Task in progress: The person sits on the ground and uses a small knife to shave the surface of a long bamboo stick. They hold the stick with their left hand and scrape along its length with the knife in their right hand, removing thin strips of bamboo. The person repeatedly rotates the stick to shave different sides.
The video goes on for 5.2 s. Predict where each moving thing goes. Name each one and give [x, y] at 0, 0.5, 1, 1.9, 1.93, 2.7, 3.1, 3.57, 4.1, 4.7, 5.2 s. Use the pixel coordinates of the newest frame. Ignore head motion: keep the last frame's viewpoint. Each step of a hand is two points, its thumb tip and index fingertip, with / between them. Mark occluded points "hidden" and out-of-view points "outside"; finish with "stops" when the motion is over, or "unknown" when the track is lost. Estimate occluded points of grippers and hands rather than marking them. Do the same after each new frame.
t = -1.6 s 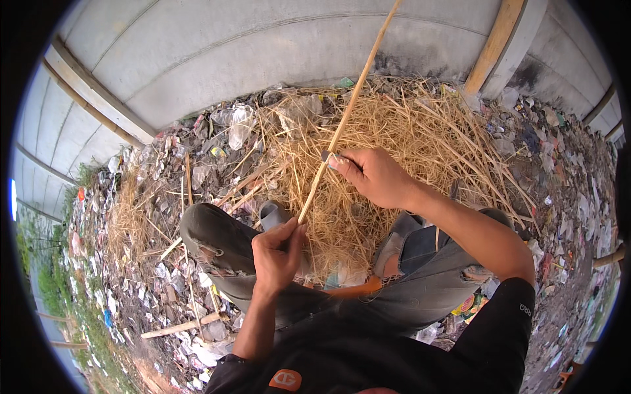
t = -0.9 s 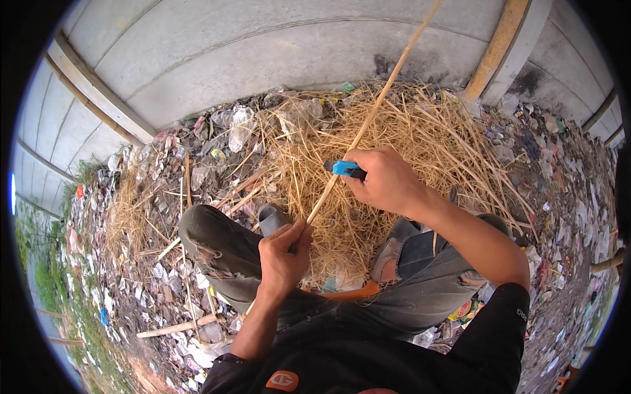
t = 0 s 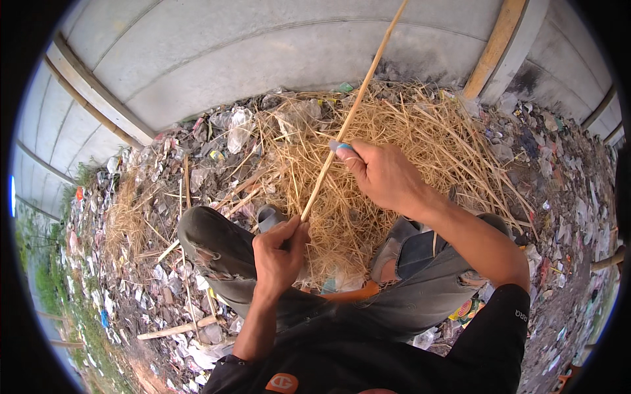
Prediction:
long thin bamboo stick: [331, 156] [333, 155] [339, 151] [339, 149] [339, 148] [351, 150] [330, 150] [337, 149] [342, 146] [341, 147] [353, 157]
blue utility knife: [345, 150] [332, 184] [368, 131] [349, 160] [347, 162] [358, 171] [357, 169] [346, 198] [348, 159] [342, 163] [377, 140]
left hand: [306, 223]/[305, 216] [306, 221]/[305, 215] [306, 222]/[302, 210] [306, 225]/[305, 216] [307, 225]/[305, 216] [310, 223]/[307, 212] [302, 217]/[297, 206] [307, 219]/[303, 208] [310, 222]/[307, 211] [310, 218]/[307, 209] [324, 225]/[327, 214]
right hand: [342, 156]/[353, 162] [327, 183]/[344, 194] [356, 140]/[368, 152] [345, 157]/[359, 173] [342, 162]/[358, 179] [337, 191]/[358, 191] [335, 198]/[355, 193] [334, 219]/[343, 206] [351, 154]/[363, 165] [339, 164]/[350, 181] [349, 153]/[366, 167]

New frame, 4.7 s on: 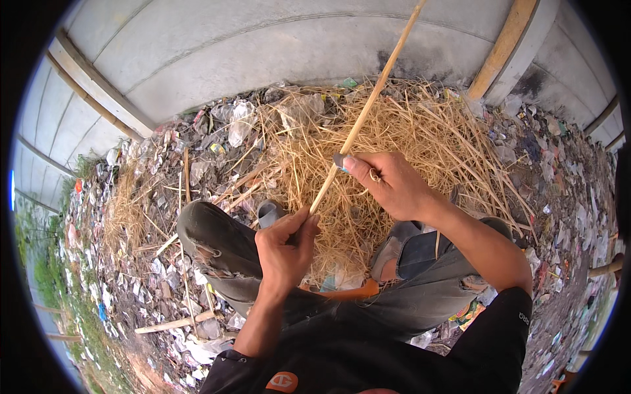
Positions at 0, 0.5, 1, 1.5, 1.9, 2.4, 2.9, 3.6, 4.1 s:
long thin bamboo stick: [346, 147] [359, 158] [370, 157] [335, 154] [337, 159] [336, 159] [332, 121] [304, 181] [318, 182]
blue utility knife: [347, 164] [384, 141] [409, 120] [330, 219] [345, 184] [371, 140] [346, 173] [374, 154] [329, 206]
left hand: [313, 219]/[310, 210] [327, 226]/[330, 215] [323, 246]/[332, 238] [313, 228]/[320, 241] [311, 238]/[322, 239] [304, 253]/[316, 251] [339, 231]/[340, 212] [292, 217]/[291, 211] [307, 215]/[305, 202]
right hand: [345, 165]/[355, 182] [355, 154]/[372, 169] [382, 128]/[390, 131] [326, 228]/[351, 220] [336, 194]/[359, 193] [356, 145]/[376, 155] [334, 183]/[342, 179] [363, 166]/[377, 161] [323, 213]/[347, 212]

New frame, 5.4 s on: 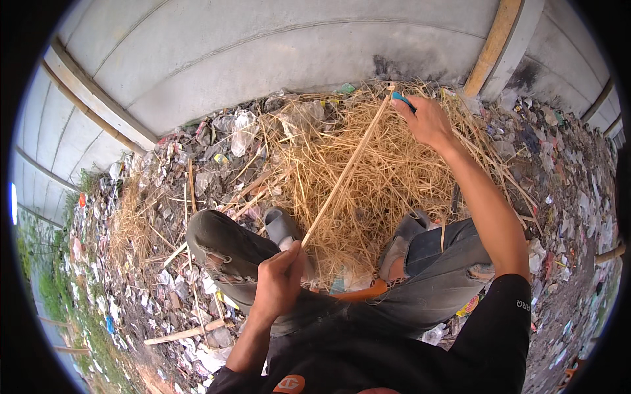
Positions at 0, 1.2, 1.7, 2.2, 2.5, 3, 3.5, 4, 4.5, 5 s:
long thin bamboo stick: [327, 203] [332, 233] [339, 238] [322, 231] [323, 223] [336, 216] [322, 209] [252, 183] [251, 181] [271, 185]
blue utility knife: [403, 100] [370, 127] [375, 147] [392, 130] [407, 122] [453, 106] [516, 94] [419, 262] stops
dark machete with curved handle: [455, 202] [455, 202] [455, 202] [455, 202] [455, 202] [455, 202] [455, 202] [455, 202] [452, 230] [450, 236]
left hand: [300, 261]/[300, 246] [312, 276]/[325, 279] [314, 279]/[324, 285] [300, 275]/[307, 272] [290, 272]/[292, 263] [300, 269]/[302, 257] [291, 281]/[299, 274] [256, 235]/[262, 227] [256, 238]/[263, 229] [270, 242]/[278, 233]
right hand: [393, 103]/[408, 119] [390, 125]/[407, 124] [403, 151]/[397, 140] [389, 139]/[389, 130] [393, 130]/[397, 133] [423, 88]/[420, 99] [472, 81]/[475, 100] [429, 248]/[440, 240] [438, 250]/[449, 248] [439, 253]/[448, 249]

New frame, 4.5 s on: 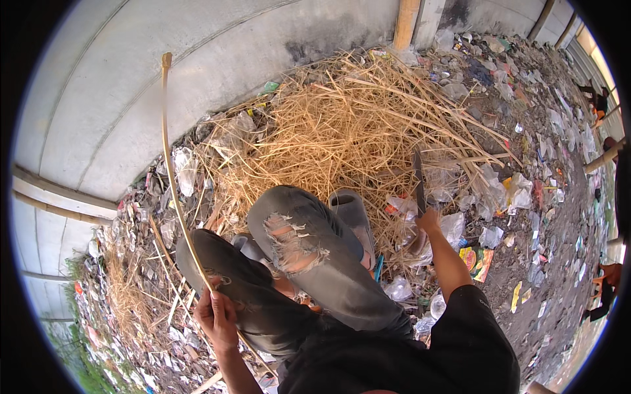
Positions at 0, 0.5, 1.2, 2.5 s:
long thin bamboo stick: [187, 236] [205, 234] [215, 244] [220, 216]
blue utility knife: [379, 268] [379, 268] [379, 268] [385, 250]
dark machete with curved handle: [421, 200] [421, 207] [431, 210] [431, 204]
left hand: [213, 290]/[218, 277] [227, 290]/[232, 277] [231, 290]/[228, 271] [217, 236]/[236, 234]
right hand: [416, 218]/[427, 212] [418, 222]/[426, 214] [413, 235]/[418, 226] [407, 232]/[413, 221]

